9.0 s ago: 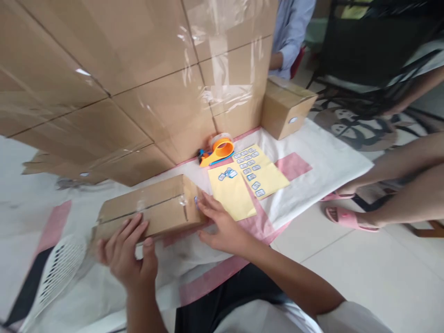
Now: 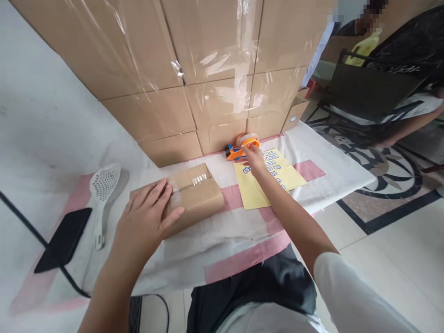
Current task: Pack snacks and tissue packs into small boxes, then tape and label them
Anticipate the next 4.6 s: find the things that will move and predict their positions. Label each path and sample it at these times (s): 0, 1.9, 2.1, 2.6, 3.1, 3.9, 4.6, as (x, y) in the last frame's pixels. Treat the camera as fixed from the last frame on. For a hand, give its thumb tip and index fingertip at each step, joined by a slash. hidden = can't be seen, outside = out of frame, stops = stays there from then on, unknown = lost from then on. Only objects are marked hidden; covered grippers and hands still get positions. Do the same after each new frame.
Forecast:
small cardboard box: (182, 198) (171, 205) (171, 205) (171, 205) (171, 205) (179, 198) (179, 204)
orange and blue tape dispenser: hidden hidden (243, 159) (230, 156) stops
strip of clear tape: hidden (247, 231) (242, 230) (239, 239) (205, 225) (172, 194) (176, 195)
left hand: (176, 208)/(173, 188) (247, 221)/(234, 227) (242, 223)/(228, 231) (234, 239)/(219, 245) (199, 236)/(184, 250) (193, 220)/(186, 197) (271, 212)/(263, 193)

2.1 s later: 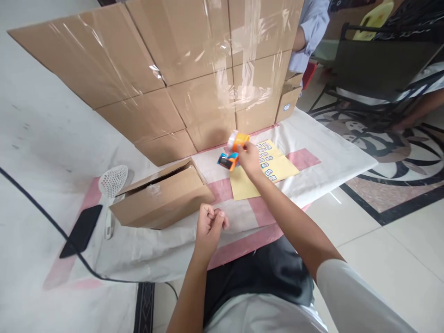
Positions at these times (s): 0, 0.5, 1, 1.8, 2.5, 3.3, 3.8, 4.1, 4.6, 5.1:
orange and blue tape dispenser: (234, 152) (221, 150) stops
yellow sheet with rows of labels: (275, 162) (275, 162) (275, 162) (275, 162) (270, 164) (273, 181) (280, 160) stops
small blue and white label: hidden hidden hidden hidden hidden hidden (238, 179) (229, 189) (225, 182) (201, 180)
strip of clear tape: (222, 216) (216, 223) (178, 210) (155, 185) (159, 186) (159, 186) (159, 186) (159, 186) (159, 186) hidden
left hand: (222, 210)/(212, 218) (211, 223)/(201, 230) (176, 220)/(164, 233) (177, 209)/(170, 188) (260, 201)/(253, 183) (265, 180)/(271, 178) (236, 174)/(227, 167) (226, 192)/(225, 193) (189, 198)/(182, 185) (168, 192)/(166, 178)
right hand: (238, 146)/(237, 150) (215, 208)/(221, 229) (177, 193)/(190, 198) (206, 131)/(206, 130) (274, 172)/(285, 158) (277, 186)/(268, 176) (283, 163)/(289, 152) (233, 188)/(232, 195) (219, 180)/(223, 190) (211, 189)/(202, 178)

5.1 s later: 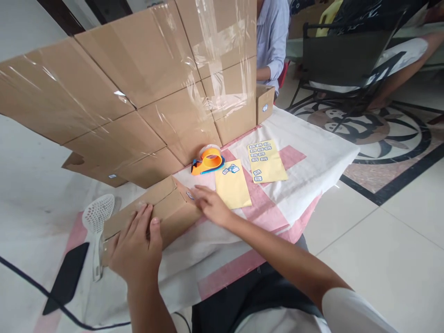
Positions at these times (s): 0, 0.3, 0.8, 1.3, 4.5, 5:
small cardboard box: (96, 170) (96, 170) (96, 170) (96, 170) (165, 217) (161, 218)
green and white tube: hidden hidden hidden hidden (56, 175) (95, 169)
left hand: (152, 218)/(149, 203) (151, 222)/(150, 206) (150, 221)/(149, 205) (150, 220)/(149, 205) (76, 267)/(64, 267) (112, 169)/(106, 169)
right hand: (202, 203)/(191, 193) (195, 224)/(186, 198) (191, 196)/(187, 198) (194, 194)/(189, 194) (185, 209)/(195, 199) unknown

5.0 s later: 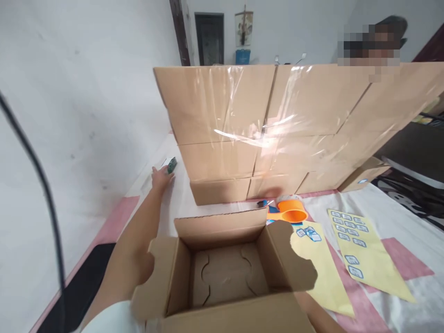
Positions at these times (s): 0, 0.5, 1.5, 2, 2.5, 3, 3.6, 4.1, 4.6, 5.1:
small cardboard box: (231, 276) (223, 270) (233, 273) (239, 271) (227, 275) stops
orange and blue tape dispenser: (286, 212) (286, 212) (286, 212) (287, 210) (379, 259) (401, 269) (379, 279) (385, 276) (290, 214) (289, 216)
green and white tube: (169, 167) (145, 168) hidden hidden hidden hidden hidden hidden hidden hidden
left hand: (176, 170)/(169, 167) (129, 177)/(118, 172) (194, 325)/(168, 273) (243, 303)/(238, 260) (374, 317)/(360, 292) outside outside outside outside outside

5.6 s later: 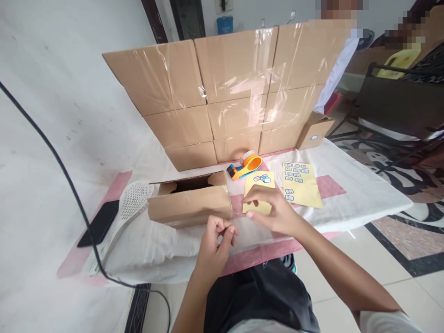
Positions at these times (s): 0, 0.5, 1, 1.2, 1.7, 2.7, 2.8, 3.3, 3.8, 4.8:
small cardboard box: (189, 201) (198, 200) (201, 200) (201, 200) (194, 199) (192, 200) (192, 200) (192, 200) (192, 200) (195, 196)
yellow sheet with rows of labels: (300, 184) (300, 184) (300, 184) (300, 184) (300, 182) (305, 186) (303, 196) (296, 176) stops
small blue and white label: hidden hidden hidden hidden hidden hidden hidden (275, 179) (245, 214) (232, 195)
strip of clear tape: (237, 225) (198, 194) (188, 190) (187, 189) (188, 191) (190, 194) (190, 194) (190, 194) (190, 194) hidden
left hand: (231, 225)/(221, 233) (180, 203)/(173, 187) (179, 203)/(186, 187) (183, 207)/(192, 194) (209, 202)/(205, 186) (303, 190)/(304, 178) (303, 189)/(307, 183) (279, 184)/(277, 174) (238, 218)/(237, 215) (207, 205)/(209, 193)
right hand: (244, 204)/(244, 202) (203, 173)/(211, 181) (195, 181)/(197, 186) (193, 182)/(195, 180) (275, 186)/(279, 183) (313, 197)/(304, 189) (311, 199)/(303, 193) (313, 186)/(322, 177) (250, 210)/(248, 217) (234, 193)/(235, 200)

